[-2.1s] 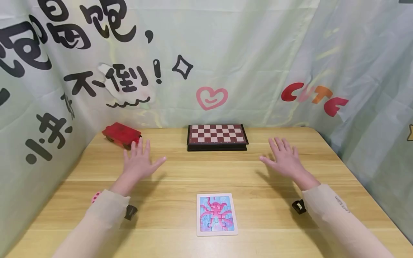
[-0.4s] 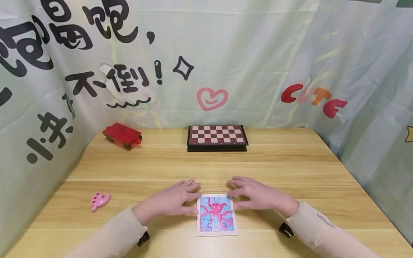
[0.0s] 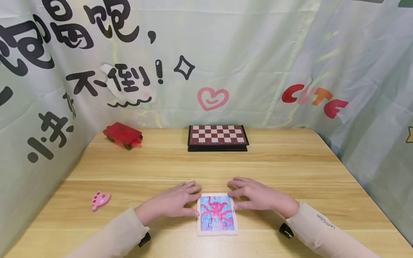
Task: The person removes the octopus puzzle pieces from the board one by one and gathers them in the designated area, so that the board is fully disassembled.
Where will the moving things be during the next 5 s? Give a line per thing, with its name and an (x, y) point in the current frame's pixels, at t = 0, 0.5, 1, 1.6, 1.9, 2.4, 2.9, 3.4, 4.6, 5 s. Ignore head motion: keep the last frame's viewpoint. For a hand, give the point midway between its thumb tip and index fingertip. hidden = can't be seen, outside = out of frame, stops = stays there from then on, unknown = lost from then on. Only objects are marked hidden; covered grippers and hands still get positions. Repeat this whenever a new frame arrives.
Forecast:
square wooden puzzle board: (217, 214) (216, 200) (211, 184) (209, 175) stops
blue corner puzzle piece: (205, 202) (205, 190) (201, 175) (199, 168) (200, 167) (200, 167) (200, 167) (200, 165) (241, 162) (241, 162)
blue edge puzzle piece with pink octopus head: (216, 201) (214, 189) (210, 175) (208, 167) stops
blue corner puzzle piece with tentacle tip: (226, 201) (224, 189) (219, 174) (216, 167) stops
blue edge puzzle piece with pink tentacles: (206, 213) (205, 199) (202, 183) (200, 175) stops
pink octopus body puzzle piece: (216, 212) (215, 198) (211, 182) (209, 174) stops
pink and blue tentacle puzzle piece: (227, 212) (225, 198) (219, 182) (217, 174) stops
left hand: (204, 206) (205, 198) (203, 183) (200, 176) stops
right hand: (234, 202) (230, 196) (226, 183) (223, 174) (217, 166) (204, 169) (203, 169) (204, 165) (246, 159) (247, 159)

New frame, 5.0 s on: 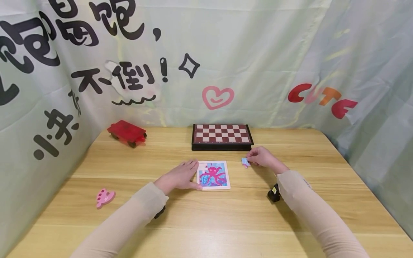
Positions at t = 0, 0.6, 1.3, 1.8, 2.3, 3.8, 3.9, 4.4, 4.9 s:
blue edge puzzle piece with pink octopus head: (213, 166) (213, 166) (213, 166) (211, 166) (211, 165) (253, 157) (258, 158) (266, 162) (268, 163)
right hand: (251, 160) (239, 157) (213, 168) (211, 170) (212, 168) (259, 154) (264, 155) (273, 159) (271, 156)

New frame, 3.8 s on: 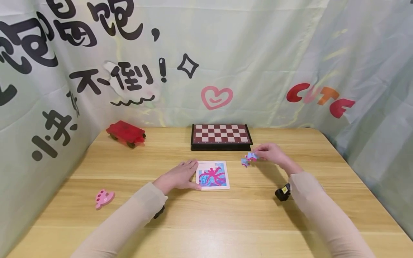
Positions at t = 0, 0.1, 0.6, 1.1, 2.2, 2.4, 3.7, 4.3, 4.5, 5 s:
blue edge puzzle piece with pink octopus head: (252, 156) (257, 158) (265, 162) stops
blue corner puzzle piece with tentacle tip: (219, 166) (219, 166) (219, 166) (219, 166) (219, 166) (220, 166) (221, 165) (268, 153) (279, 155) (290, 163)
right hand: (258, 154) (263, 155) (272, 159) (270, 155) (224, 167) (222, 170) (225, 163) (274, 150) (285, 152) (297, 160)

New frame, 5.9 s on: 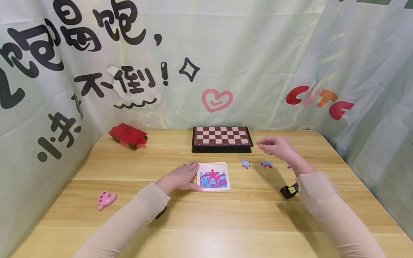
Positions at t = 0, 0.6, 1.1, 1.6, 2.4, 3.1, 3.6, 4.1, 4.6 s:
blue edge puzzle piece with pink tentacles: (205, 176) (205, 176) (205, 176) (204, 175) (205, 175) (244, 174) (250, 178) stops
right hand: (261, 145) (220, 165) (209, 176) (211, 173) (212, 173) (250, 171) (256, 175) (253, 170) (230, 166)

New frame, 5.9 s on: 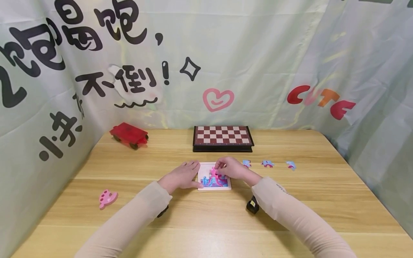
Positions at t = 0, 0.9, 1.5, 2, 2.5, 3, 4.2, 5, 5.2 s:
pink octopus body puzzle piece: (214, 173) (214, 173) (216, 173) (219, 170) (249, 166) (273, 175) stops
right hand: (219, 173) (219, 175) (221, 180) (225, 173) (254, 167) (278, 175) (261, 167) (222, 177) (220, 179)

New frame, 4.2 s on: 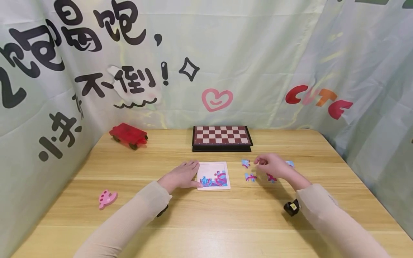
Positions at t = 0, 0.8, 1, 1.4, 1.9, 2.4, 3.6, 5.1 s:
pink and blue tentacle puzzle piece: (221, 175) (219, 175) (219, 175) (219, 175) (220, 174) (221, 175) (253, 166) (296, 177)
right hand: (260, 166) (221, 177) (220, 178) (220, 178) (220, 177) (222, 180) (258, 166) (299, 172)

